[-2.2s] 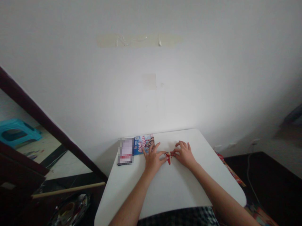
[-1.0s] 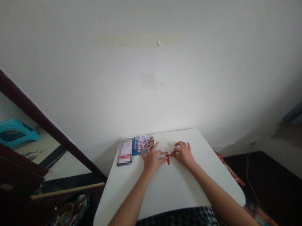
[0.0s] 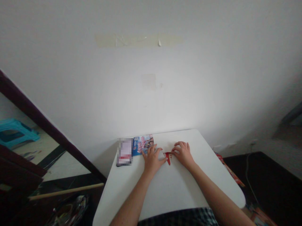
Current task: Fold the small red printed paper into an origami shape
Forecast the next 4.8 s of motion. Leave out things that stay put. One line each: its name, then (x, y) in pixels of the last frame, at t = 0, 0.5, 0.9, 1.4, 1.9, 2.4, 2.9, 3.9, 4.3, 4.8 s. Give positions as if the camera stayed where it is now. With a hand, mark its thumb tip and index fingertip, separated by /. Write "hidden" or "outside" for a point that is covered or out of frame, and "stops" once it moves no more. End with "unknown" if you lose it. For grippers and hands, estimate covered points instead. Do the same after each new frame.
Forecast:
right hand: (172, 152)/(172, 152) (171, 150)/(172, 150) (170, 154)/(169, 151) (171, 155)/(169, 150) (170, 155)/(169, 150) (171, 154)/(169, 150) (171, 151)/(171, 151) (173, 156)/(170, 155) (172, 159)/(171, 157) (171, 160)/(170, 157)

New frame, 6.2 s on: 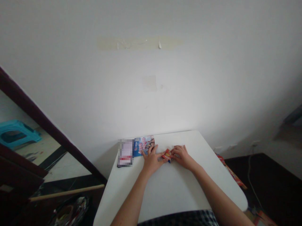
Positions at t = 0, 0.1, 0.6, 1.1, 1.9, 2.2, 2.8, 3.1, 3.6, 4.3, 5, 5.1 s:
left hand: (168, 159)/(166, 153) (168, 159)/(166, 153) (167, 157)/(166, 153) (167, 161)/(166, 154) (164, 155)/(164, 153) stops
right hand: (171, 157)/(170, 157) (171, 157)/(170, 156) (171, 155)/(171, 156) (172, 151)/(172, 153) (173, 154)/(169, 150) (172, 154)/(169, 150) (172, 153)/(169, 148) (170, 153)/(169, 150) stops

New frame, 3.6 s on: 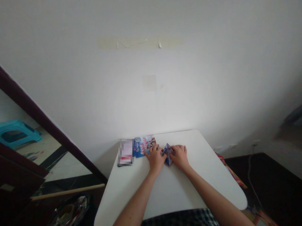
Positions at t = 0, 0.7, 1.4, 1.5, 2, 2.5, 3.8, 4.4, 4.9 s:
left hand: (164, 154)/(163, 152) (165, 154)/(164, 153) (164, 155)/(164, 151) (164, 155)/(164, 152) (164, 155)/(164, 152) (164, 155)/(164, 152) (169, 161)/(164, 152) stops

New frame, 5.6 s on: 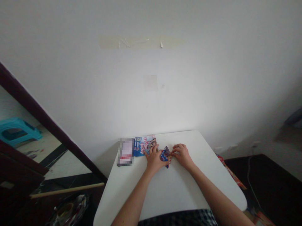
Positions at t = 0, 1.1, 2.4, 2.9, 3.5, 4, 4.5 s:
left hand: (169, 162)/(164, 153) (163, 151)/(164, 151) (165, 154)/(164, 153) (165, 153)/(165, 154) (163, 150)/(163, 150) (161, 148)/(162, 149) (164, 151)/(164, 151)

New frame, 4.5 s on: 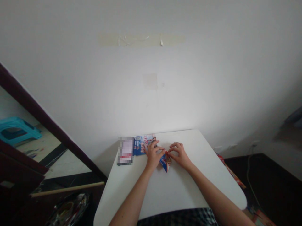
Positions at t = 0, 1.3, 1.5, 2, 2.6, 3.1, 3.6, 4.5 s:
small red and blue printed origami paper: (166, 161) (168, 155) stops
right hand: (168, 154)/(168, 153) (172, 152)/(170, 154) (174, 150)/(173, 151) (174, 151)/(173, 151) (174, 151)/(174, 151) (174, 151)/(173, 152) stops

